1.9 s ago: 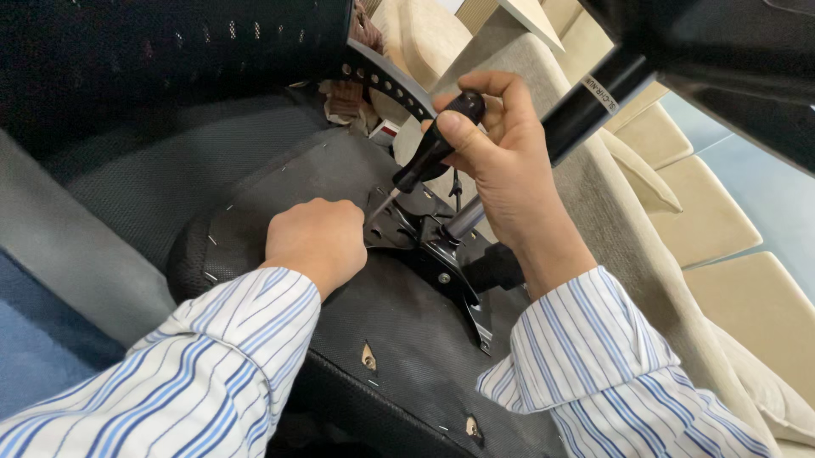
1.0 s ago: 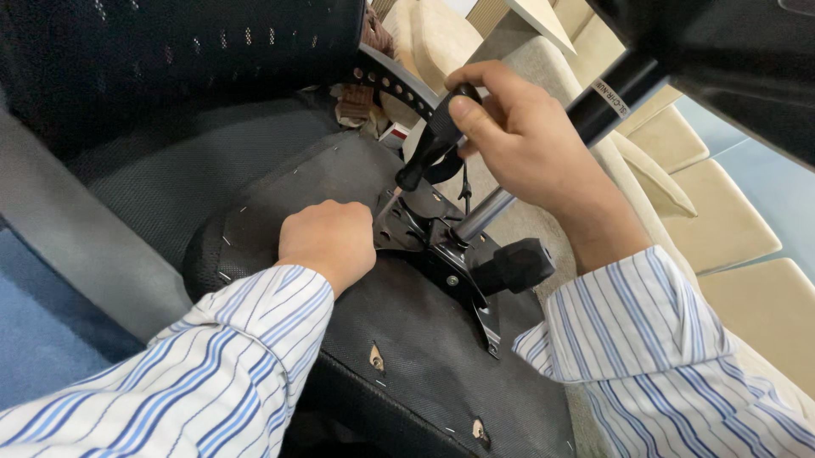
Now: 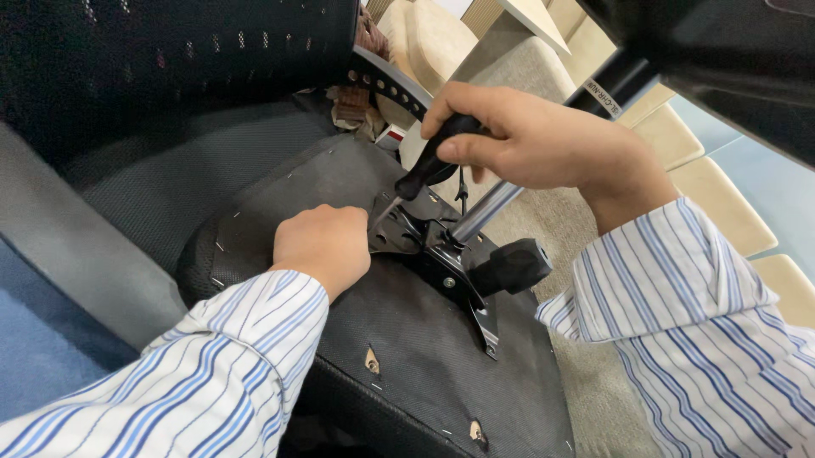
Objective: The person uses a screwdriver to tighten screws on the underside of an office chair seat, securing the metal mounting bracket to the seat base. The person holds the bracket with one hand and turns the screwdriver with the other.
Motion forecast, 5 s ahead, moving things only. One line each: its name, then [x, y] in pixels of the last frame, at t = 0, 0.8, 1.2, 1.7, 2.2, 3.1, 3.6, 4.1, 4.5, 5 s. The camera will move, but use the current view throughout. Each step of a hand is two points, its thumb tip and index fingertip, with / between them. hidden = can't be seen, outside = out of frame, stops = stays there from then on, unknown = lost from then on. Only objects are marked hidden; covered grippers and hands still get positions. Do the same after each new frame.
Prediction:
black-handled screwdriver: [427, 168] [426, 166] [431, 173] [419, 152] stops
right hand: [443, 149]/[432, 136] [431, 148]/[424, 126] [446, 164]/[432, 151] [423, 131]/[424, 104] [420, 118]/[431, 84] [456, 98]/[446, 84] [449, 96]/[445, 84] [444, 102]/[448, 88] [452, 100]/[453, 90] [437, 98]/[440, 88]

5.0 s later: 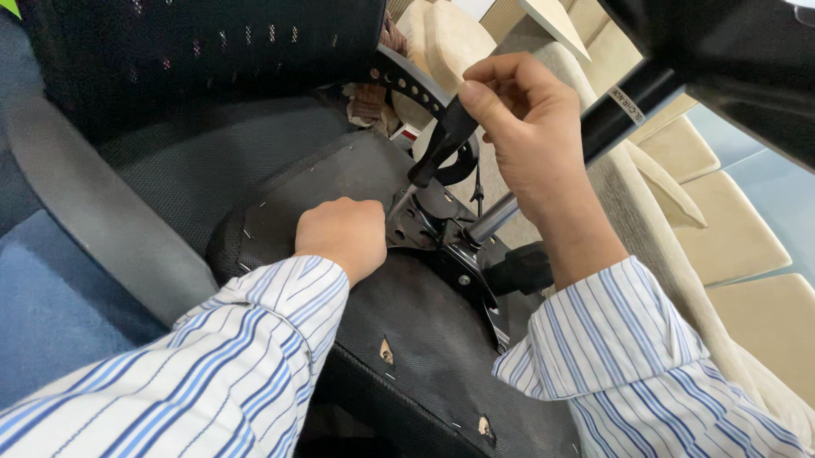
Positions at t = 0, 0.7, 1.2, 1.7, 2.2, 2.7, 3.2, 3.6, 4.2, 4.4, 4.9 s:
black-handled screwdriver: [438, 146] [435, 146] [438, 156] [435, 164] [434, 186] [419, 179] [415, 186] [406, 187] [412, 180] [417, 179] [414, 172]
left hand: [363, 234]/[364, 233] [362, 233]/[367, 232] [357, 235]/[358, 232] [358, 242]/[349, 241] [360, 245]/[356, 234] [355, 246]/[354, 232] [358, 245]/[353, 232] stops
right hand: [466, 91]/[470, 80] [483, 97]/[471, 82] [488, 102]/[475, 94] [476, 109]/[462, 99] [451, 157]/[432, 158] [419, 155]/[420, 124] [416, 163]/[440, 134] [412, 162]/[422, 128] [433, 139]/[433, 121] [446, 141]/[443, 121] [442, 131]/[435, 97]

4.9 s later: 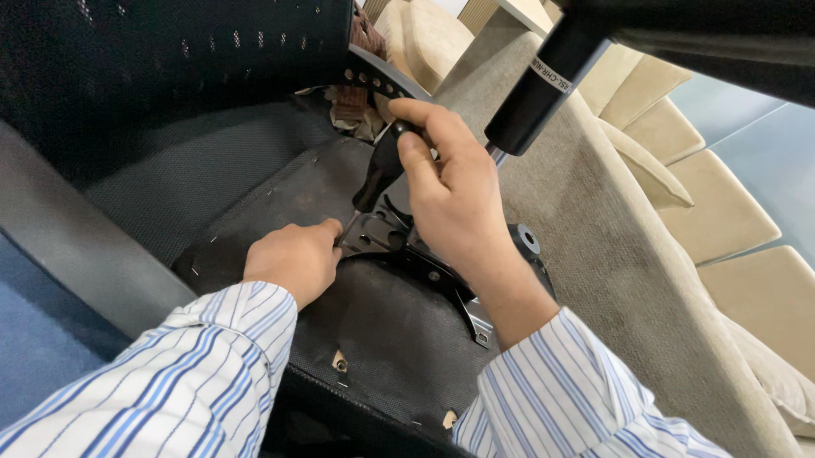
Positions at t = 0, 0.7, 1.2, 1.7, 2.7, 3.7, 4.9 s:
black-handled screwdriver: [378, 176] [391, 190] [392, 191] [384, 197] [394, 188] [389, 192] [387, 185]
right hand: [402, 132]/[392, 98] [390, 158]/[402, 149] [397, 185]/[389, 162] [382, 207]/[366, 184] [396, 180]/[392, 165] [392, 176]/[391, 170] [389, 142]/[376, 139]

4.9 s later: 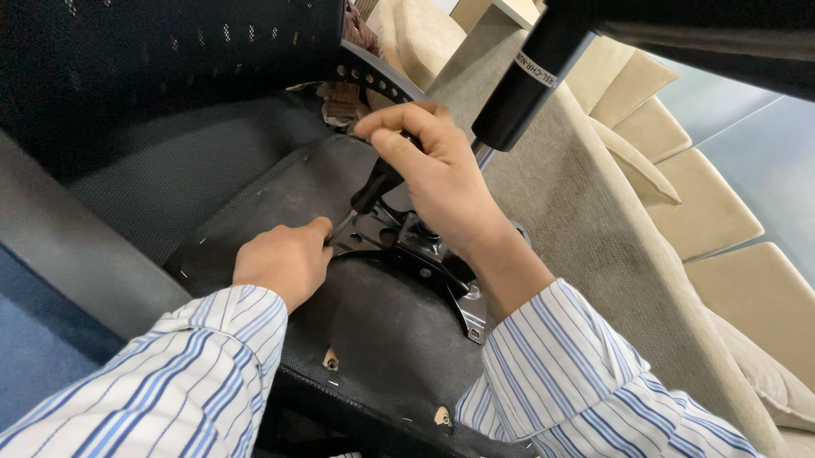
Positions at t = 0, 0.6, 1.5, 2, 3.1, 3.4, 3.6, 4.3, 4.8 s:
black-handled screwdriver: [378, 182] [384, 173] [384, 177] [387, 168] [379, 182] [383, 191] [379, 191] [378, 175] [379, 175]
right hand: [379, 138]/[367, 135] [401, 130]/[403, 112] [413, 137]/[407, 125] [421, 130]/[413, 102] [397, 135]/[399, 129] [402, 139]/[388, 139] [378, 151]/[388, 154] [381, 152]/[399, 118] [389, 132]/[389, 113]

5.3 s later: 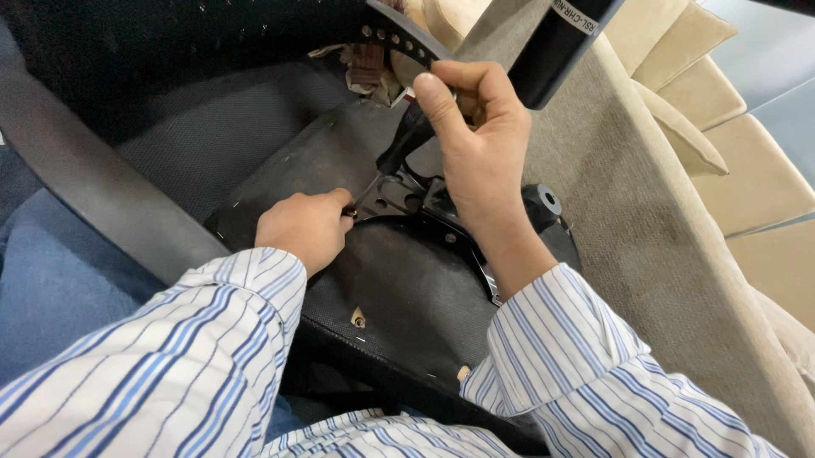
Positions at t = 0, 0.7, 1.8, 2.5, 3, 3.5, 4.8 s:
right hand: [423, 85]/[431, 79] [410, 120]/[410, 134] [457, 92]/[454, 72] [439, 103]/[449, 81] [444, 102]/[448, 70] [421, 105]/[435, 72] [430, 98]/[427, 76]

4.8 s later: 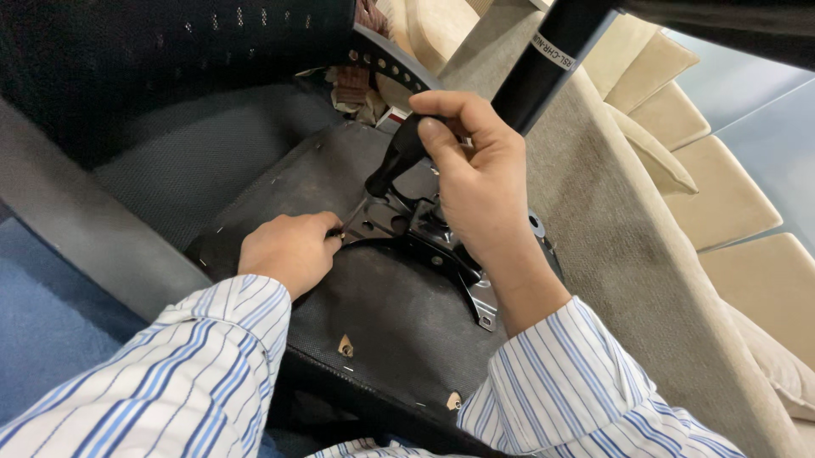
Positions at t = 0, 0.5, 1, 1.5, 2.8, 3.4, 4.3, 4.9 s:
black-handled screwdriver: [395, 162] [387, 158] [404, 176] [406, 175] [407, 175] [401, 161] stops
left hand: [336, 241]/[333, 232] [335, 240]/[340, 227] [333, 237]/[325, 235] [337, 233]/[327, 251] [335, 235]/[335, 242] [335, 232]/[341, 242] [333, 226]/[338, 239] [334, 224]/[340, 238]
right hand: [419, 123]/[415, 102] [411, 128]/[399, 89] [396, 146]/[412, 132] [399, 146]/[417, 133] [412, 146]/[409, 119] [404, 142]/[416, 95] [407, 122]/[414, 85] [417, 113]/[416, 94]

